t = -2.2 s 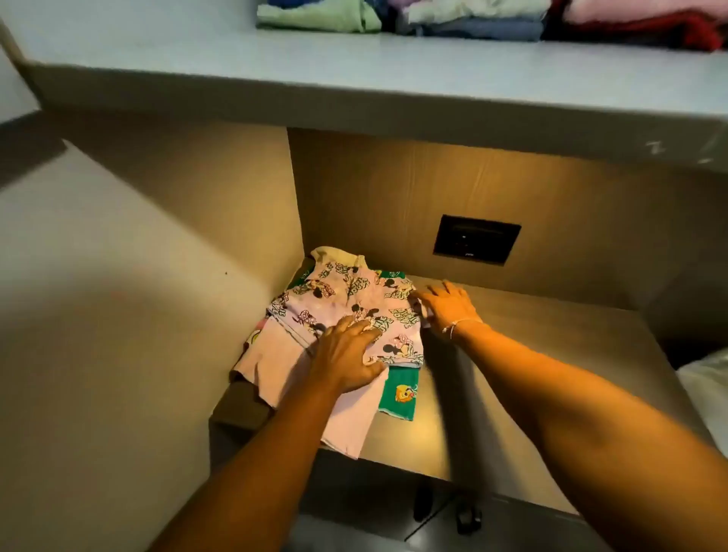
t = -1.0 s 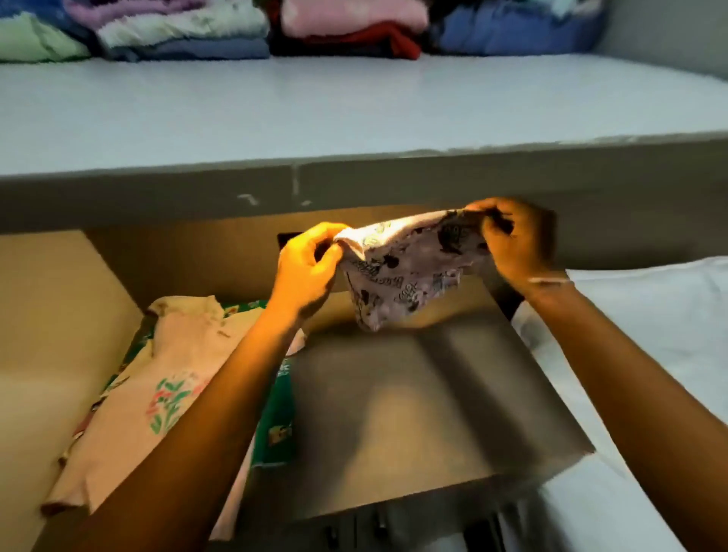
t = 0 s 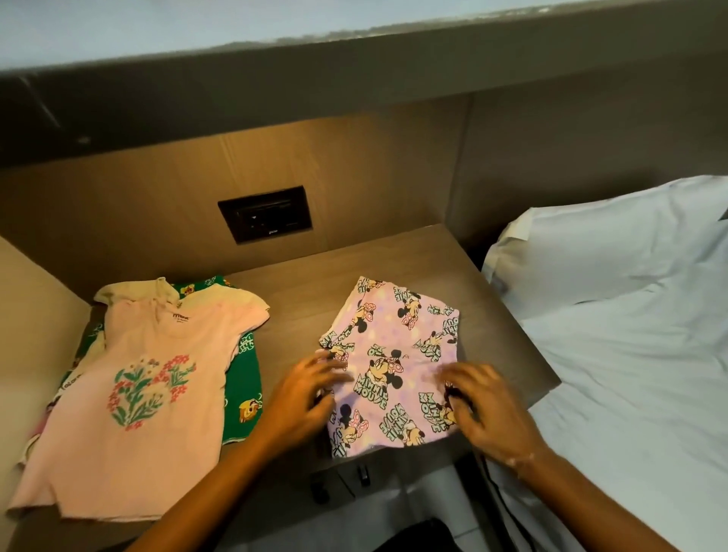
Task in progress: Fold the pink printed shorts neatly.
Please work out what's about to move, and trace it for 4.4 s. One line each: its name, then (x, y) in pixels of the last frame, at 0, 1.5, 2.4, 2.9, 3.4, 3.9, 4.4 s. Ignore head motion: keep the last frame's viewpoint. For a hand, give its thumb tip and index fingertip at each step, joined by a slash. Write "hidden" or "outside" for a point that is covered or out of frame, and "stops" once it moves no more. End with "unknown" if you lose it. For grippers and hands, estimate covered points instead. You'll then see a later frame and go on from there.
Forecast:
pink cartoon-print shorts: (389, 366) (395, 360) (406, 392) (400, 377) (422, 373) (512, 337) (466, 322)
left hand: (333, 394)/(355, 372) (345, 361)/(368, 330) (375, 403)/(375, 386) (383, 351)/(360, 335) (398, 368)/(389, 374) (482, 349)/(441, 305) (351, 361)/(336, 324)
right hand: (452, 399)/(437, 374) (417, 421)/(410, 385) (427, 410)/(426, 388) (418, 376)/(427, 335) (421, 378)/(433, 370) (498, 344)/(520, 313) (412, 320)/(411, 283)

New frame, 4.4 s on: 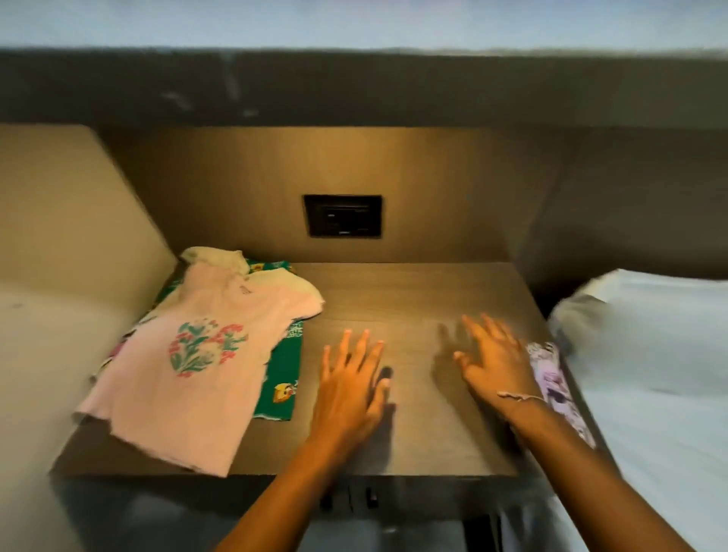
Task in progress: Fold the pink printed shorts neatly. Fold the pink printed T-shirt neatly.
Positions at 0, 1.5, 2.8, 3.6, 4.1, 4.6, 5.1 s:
pink floral-print T-shirt: (205, 355) (163, 295) (377, 376) (375, 396) (381, 394) (384, 381) (383, 381)
left hand: (387, 376)/(381, 336) outside/(4, 294) (331, 388)/(328, 346) (287, 478)/(285, 474) (296, 378)/(308, 366) (328, 343)/(336, 325) (316, 354)/(323, 341)
right hand: (458, 353)/(466, 315) (303, 205)/(289, 193) (423, 387)/(430, 346) (472, 510)/(456, 478) (473, 384)/(469, 373) (446, 358)/(436, 331) (458, 367)/(451, 360)

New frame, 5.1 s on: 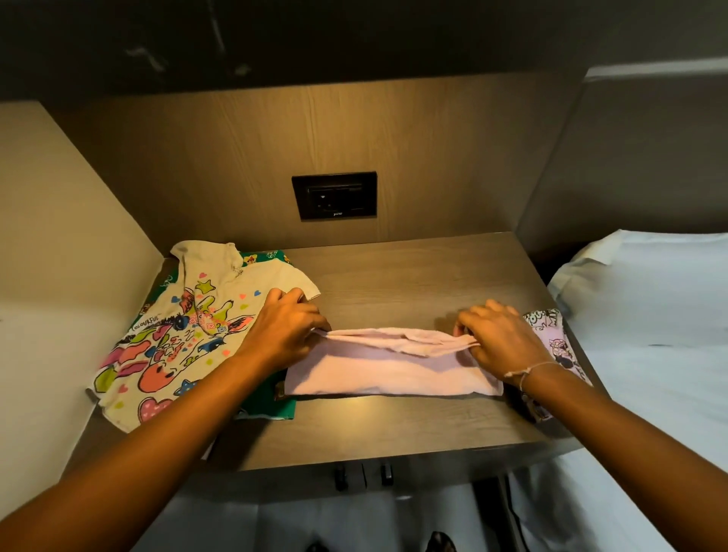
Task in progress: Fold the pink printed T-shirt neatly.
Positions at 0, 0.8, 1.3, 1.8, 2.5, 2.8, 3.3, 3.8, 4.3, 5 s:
pink floral-print T-shirt: (392, 362) (395, 368) (423, 364) (414, 383) (405, 382) (407, 377) (440, 359) (581, 359) (577, 364) (549, 355)
left hand: (322, 340)/(328, 327) (324, 308)/(328, 301) (404, 330)/(416, 315) (402, 463)/(404, 450) (379, 327)/(379, 326) (393, 361)/(376, 365) (417, 350)/(404, 340) (542, 362)/(516, 336) (555, 395)/(518, 323) (211, 429)/(184, 405)
right hand: (466, 342)/(459, 335) (452, 372)/(457, 364) (447, 396)/(461, 382) (455, 464)/(437, 436) (417, 336)/(426, 322) (415, 366)/(431, 365) (442, 353)/(450, 346) (561, 348)/(581, 331) (556, 363)/(560, 321) (290, 320)/(269, 301)

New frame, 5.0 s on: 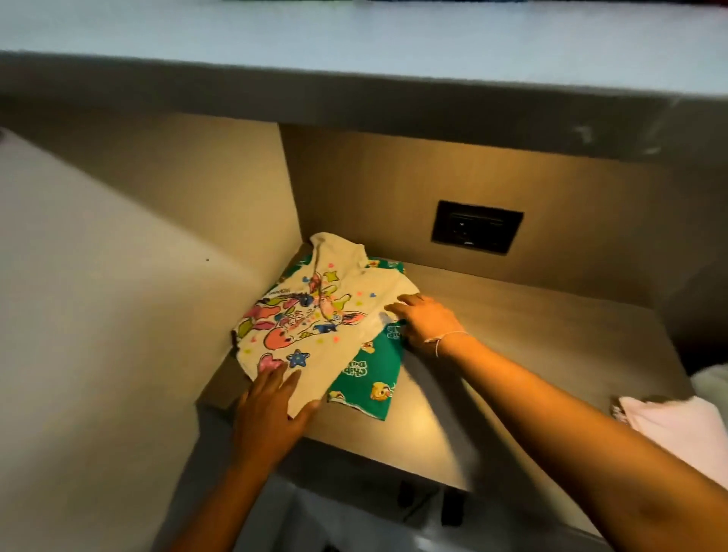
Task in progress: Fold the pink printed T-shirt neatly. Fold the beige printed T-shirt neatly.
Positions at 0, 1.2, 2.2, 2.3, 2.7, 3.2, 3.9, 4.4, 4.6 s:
beige giraffe-print T-shirt: (318, 313) (335, 253) (488, 399) (489, 408) (480, 407) (479, 395) (485, 424) (476, 414) (475, 416)
left hand: (317, 401)/(297, 371) (238, 271)/(233, 262) (402, 430)/(402, 418) (412, 416)/(409, 402) (454, 380)/(444, 340) (440, 396)/(436, 358) (384, 454)/(384, 452) (417, 347)/(412, 340) (420, 361)/(425, 338)
right hand: (403, 328)/(388, 305) (434, 199)/(428, 198) (583, 513)/(578, 504) (590, 501)/(576, 488) (536, 389)/(546, 356) (545, 403)/(555, 365) outside/(596, 546) (583, 401)/(580, 389) (561, 403)/(559, 368)

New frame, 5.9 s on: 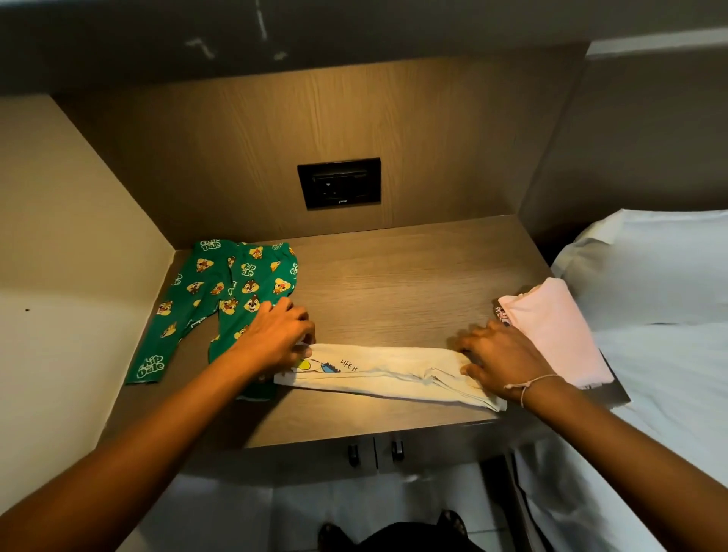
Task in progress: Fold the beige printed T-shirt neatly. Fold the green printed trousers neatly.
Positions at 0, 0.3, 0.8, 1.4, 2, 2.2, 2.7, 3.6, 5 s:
beige giraffe-print T-shirt: (389, 373) (400, 344) (404, 337) (401, 356) (389, 356) (383, 346) (385, 341) (586, 322) (556, 335)
green printed trousers: (222, 298) (222, 298) (222, 298) (222, 298) (222, 298) (222, 298) (222, 298) (222, 298) (218, 322)
left hand: (315, 349)/(316, 333) (343, 277)/(346, 270) (390, 295)/(388, 277) (387, 433)/(392, 415) (365, 322)/(360, 331) (360, 318)/(353, 322) (371, 341)/(366, 347) (555, 335)/(532, 312) (235, 420)/(229, 406)
right hand: (457, 365)/(449, 343) (449, 378)/(460, 364) (437, 400)/(439, 378) (445, 440)/(430, 420) (395, 307)/(403, 311) (400, 303)/(410, 293) (392, 338)/(404, 343) (577, 317)/(587, 315) (293, 289)/(279, 282)

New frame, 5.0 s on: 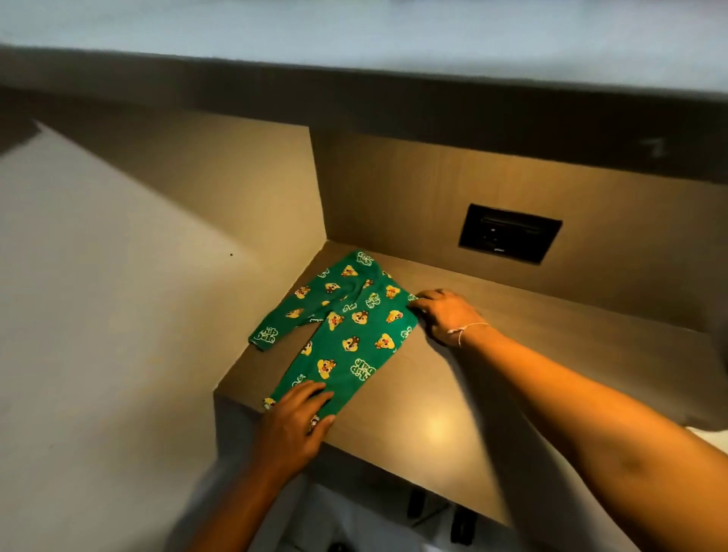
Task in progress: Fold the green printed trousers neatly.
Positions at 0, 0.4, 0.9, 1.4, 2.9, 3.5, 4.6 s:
green printed trousers: (347, 319) (375, 341) (481, 244) (515, 406) (514, 413) (507, 420) (521, 404)
left hand: (333, 416)/(330, 399) (303, 358)/(310, 356) (377, 183)/(381, 183) (400, 418)/(405, 414) (451, 414)/(453, 399) (370, 432)/(373, 428) (505, 391)/(486, 350)
right hand: (419, 316)/(407, 303) (473, 331)/(471, 329) (598, 197)/(596, 205) (598, 527)/(595, 506) (563, 465)/(577, 424) (555, 549)/(552, 534) (587, 456)/(594, 427)

